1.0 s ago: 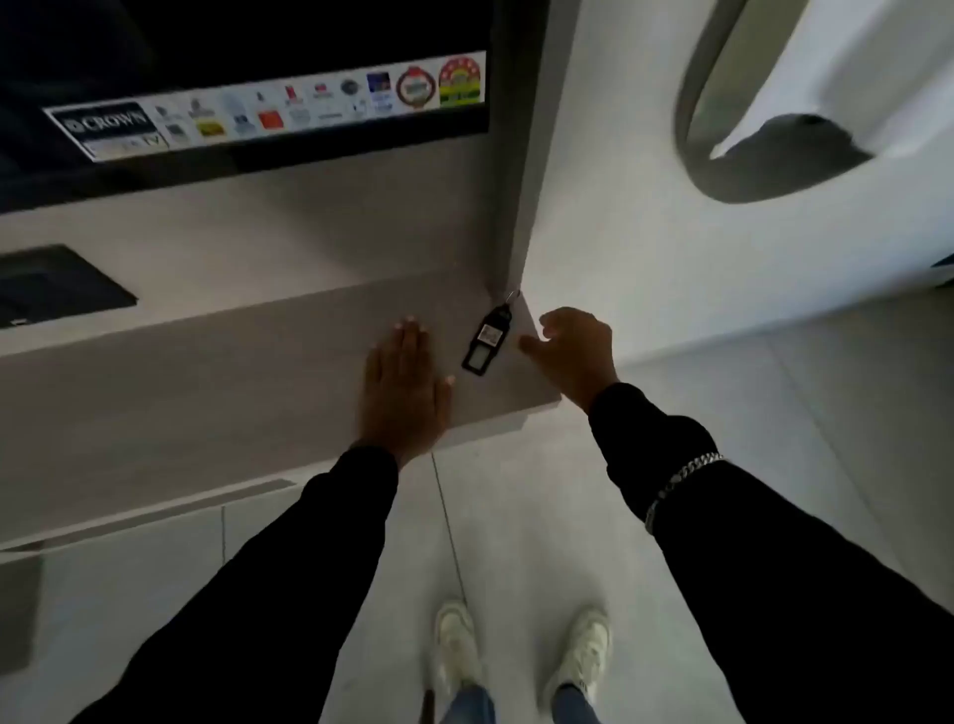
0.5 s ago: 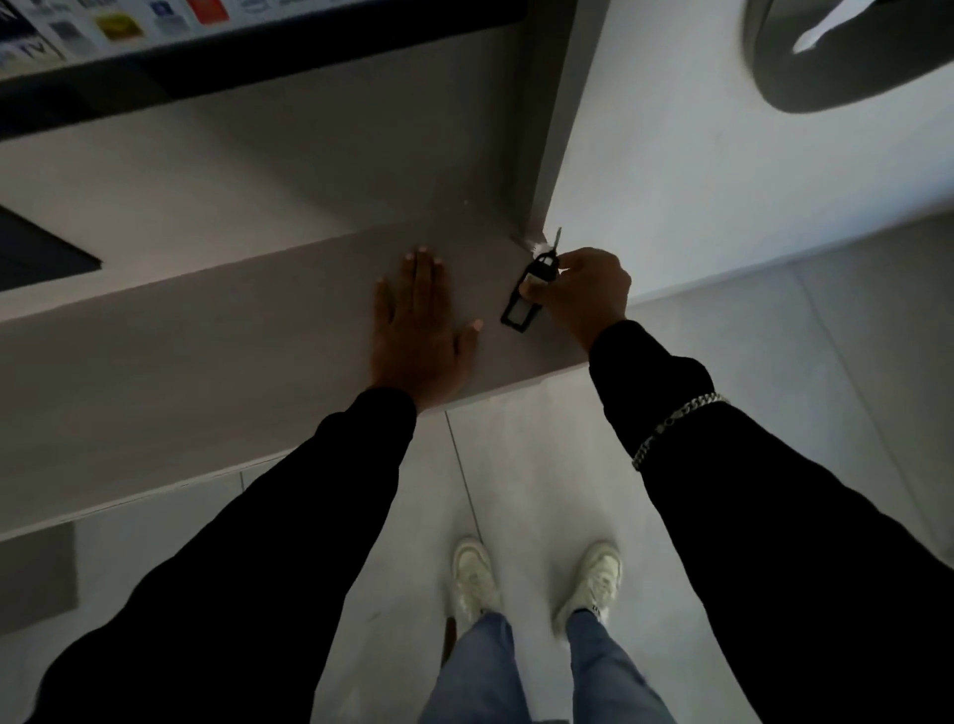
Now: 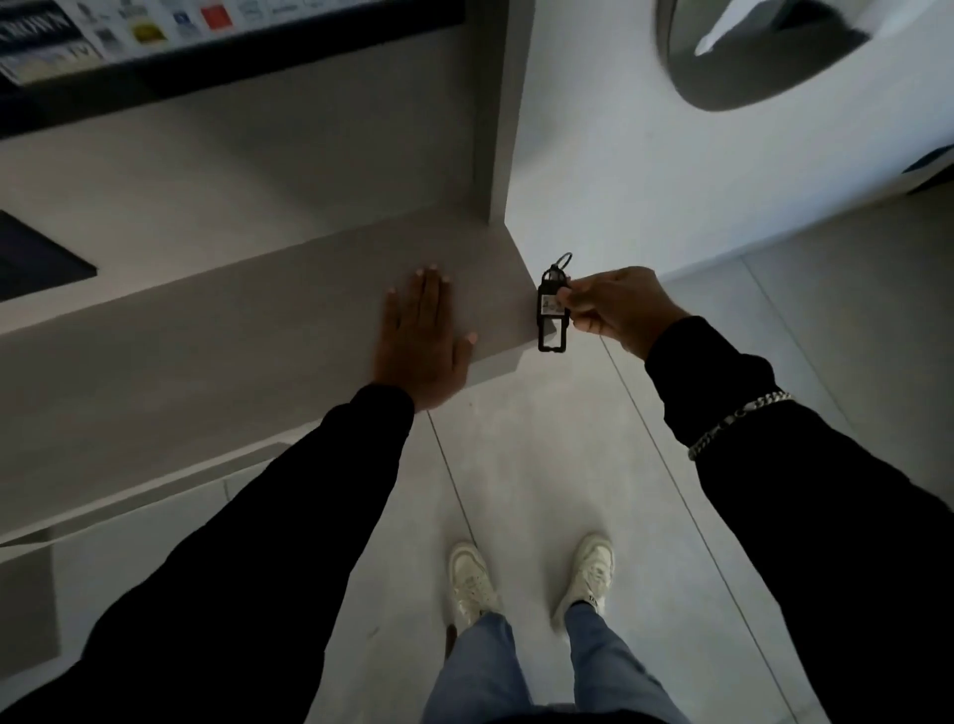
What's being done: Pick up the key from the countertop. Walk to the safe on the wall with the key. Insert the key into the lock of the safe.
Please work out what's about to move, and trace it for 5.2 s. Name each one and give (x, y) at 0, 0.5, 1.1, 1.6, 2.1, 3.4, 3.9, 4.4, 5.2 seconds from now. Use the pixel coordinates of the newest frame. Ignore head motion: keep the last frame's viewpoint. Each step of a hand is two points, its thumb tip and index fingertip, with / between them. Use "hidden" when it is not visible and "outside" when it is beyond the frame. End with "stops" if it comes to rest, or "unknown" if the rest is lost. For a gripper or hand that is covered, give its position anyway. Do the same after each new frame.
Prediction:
keys with black key tag: (553, 311) (802, 402) outside outside outside outside outside outside outside
left hand: (467, 338)/(439, 285) (715, 357)/(704, 277) outside outside outside outside outside outside outside
right hand: (563, 301)/(568, 303) (821, 382)/(804, 375) outside outside outside outside outside outside outside

